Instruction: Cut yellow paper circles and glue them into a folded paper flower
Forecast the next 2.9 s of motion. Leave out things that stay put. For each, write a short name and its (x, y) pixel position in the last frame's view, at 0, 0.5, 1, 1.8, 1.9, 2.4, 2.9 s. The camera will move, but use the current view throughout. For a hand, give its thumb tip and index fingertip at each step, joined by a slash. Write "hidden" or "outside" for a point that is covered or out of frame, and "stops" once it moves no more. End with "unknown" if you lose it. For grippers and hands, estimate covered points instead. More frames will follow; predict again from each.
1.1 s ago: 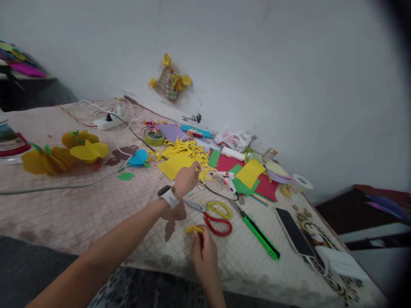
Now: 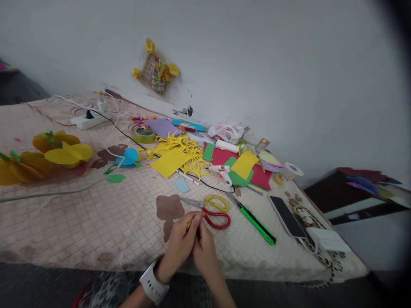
red and yellow scissors: (211, 210) (209, 209) (210, 189) (189, 160) stops
stack of yellow paper cutouts: (190, 223) (168, 215) (167, 214) (162, 213) (165, 213) (189, 218) (212, 235)
left hand: (200, 218)/(206, 217) (173, 199)/(180, 208) (174, 202)/(180, 216) (171, 202)/(179, 212) (168, 201)/(177, 205) (187, 207)/(191, 203) (211, 232)/(208, 241)
right hand: (192, 228)/(185, 221) (216, 216)/(213, 203) (209, 193)/(210, 189) (181, 162)/(183, 160) (173, 172)/(173, 174) (192, 215)/(187, 216) (211, 229)/(211, 229)

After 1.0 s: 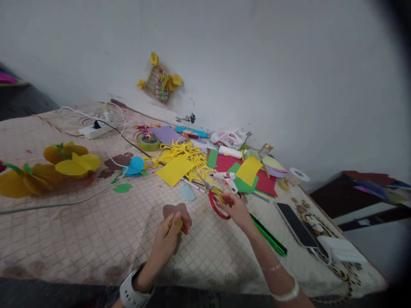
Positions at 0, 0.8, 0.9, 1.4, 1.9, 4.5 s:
red and yellow scissors: (216, 197) (193, 167) (196, 169) stops
stack of yellow paper cutouts: (176, 225) (170, 223) (172, 223) (198, 229) (224, 248) (216, 220)
left hand: (183, 212)/(189, 226) (180, 212)/(187, 223) (177, 211)/(184, 215) (196, 218)/(199, 213) (221, 244)/(218, 253) unknown
right hand: (215, 201)/(217, 197) (186, 170)/(188, 168) (180, 181)/(180, 182) (201, 225)/(196, 227) (221, 240)/(220, 240) (219, 226)/(219, 228)

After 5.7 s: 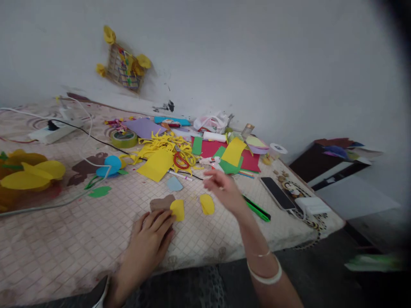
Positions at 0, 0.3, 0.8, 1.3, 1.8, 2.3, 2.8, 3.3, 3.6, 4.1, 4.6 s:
white hot glue gun: (211, 162) (211, 162) (211, 162) (224, 147) (232, 142) (231, 152) (248, 140) (253, 142) (250, 148) (222, 158) (200, 194)
white marker pen: (180, 175) (180, 175) (180, 175) (180, 175) (180, 175) (180, 175) (169, 203) (146, 154) (142, 154) (135, 153) (135, 153)
left hand: (171, 231)/(177, 218) (172, 229)/(179, 216) (177, 231)/(179, 214) (178, 230)/(180, 214) (181, 231)/(186, 218) (180, 232)/(185, 219) (157, 200)/(163, 200) (144, 164)/(141, 162) (155, 146)/(149, 139) (178, 235)/(185, 220) (178, 232)/(182, 221)
right hand: (204, 182)/(203, 178) (242, 134)/(238, 137) (215, 166)/(216, 164) (221, 155)/(220, 154) (224, 152)/(225, 160) (224, 164)/(219, 168) (236, 150)/(233, 153) (240, 148)/(239, 150) (237, 153)/(235, 156) (222, 167)/(222, 165) (205, 199)/(206, 198)

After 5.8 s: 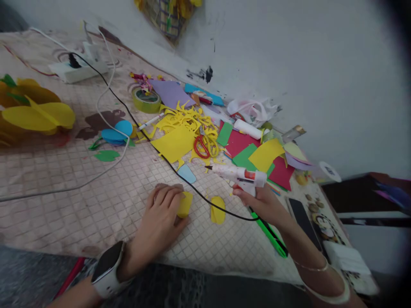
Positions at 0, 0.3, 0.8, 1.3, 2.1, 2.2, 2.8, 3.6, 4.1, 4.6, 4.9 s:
yellow paper cutout: (184, 204) (181, 206) (180, 207) (174, 212) stops
white hot glue gun: (240, 175) (228, 195) (225, 195) (205, 210) (198, 213) (194, 213) (190, 212) (203, 209) (202, 203) (197, 206) (201, 207)
left hand: (185, 215)/(186, 198) (176, 219)/(176, 205) (184, 217)/(187, 197) (167, 237)/(172, 226) (171, 237)/(177, 227) stops
right hand: (234, 190)/(231, 187) (228, 207)/(229, 206) (226, 208)/(228, 207) (209, 224)/(211, 218) (204, 224)/(206, 219) (203, 224)/(205, 219) (202, 223)/(204, 217) (209, 218)/(212, 213) (205, 213)/(208, 207) (205, 217)/(208, 210) (210, 219)/(212, 215)

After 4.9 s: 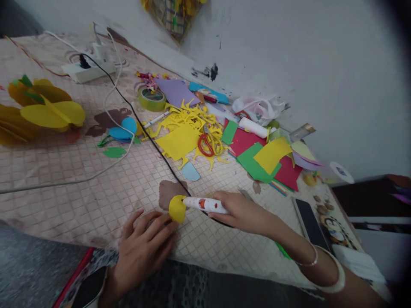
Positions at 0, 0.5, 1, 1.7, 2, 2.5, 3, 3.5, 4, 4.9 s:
white hot glue gun: (205, 204) (208, 221) (202, 216) (195, 217) (195, 212) (197, 216) (199, 216) (197, 214) (198, 212) (207, 206)
right hand: (214, 217)/(216, 213) (222, 228)/(220, 226) (219, 226)/(218, 223) (212, 223)/(212, 220) (211, 220)/(212, 217) (211, 223)/(211, 219) (210, 225)/(212, 220) (207, 222)/(206, 216) (209, 221)/(212, 215) (213, 215)/(216, 210)

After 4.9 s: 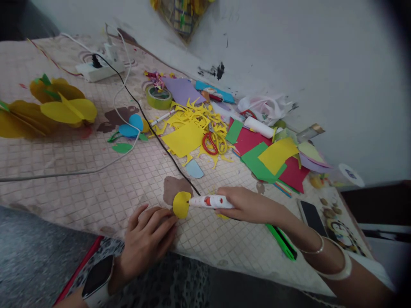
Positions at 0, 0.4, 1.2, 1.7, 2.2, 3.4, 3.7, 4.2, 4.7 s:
yellow paper cutout: (182, 204) (182, 204) (193, 211) (197, 209) (196, 208) stops
yellow paper cutout: hidden hidden (227, 201) (225, 200) (227, 201) (193, 209) stops
white hot glue gun: (210, 202) (225, 156) stops
left hand: (175, 224)/(180, 219) (170, 206)/(173, 204) (184, 224)/(186, 211) (189, 211)/(189, 207) (204, 208)/(208, 207) (190, 199)/(184, 203) stops
right hand: (216, 211)/(219, 207) (231, 164)/(227, 158) (229, 212)/(228, 214) (230, 209)/(228, 204) (234, 207)/(230, 208) (199, 219)/(194, 229) stops

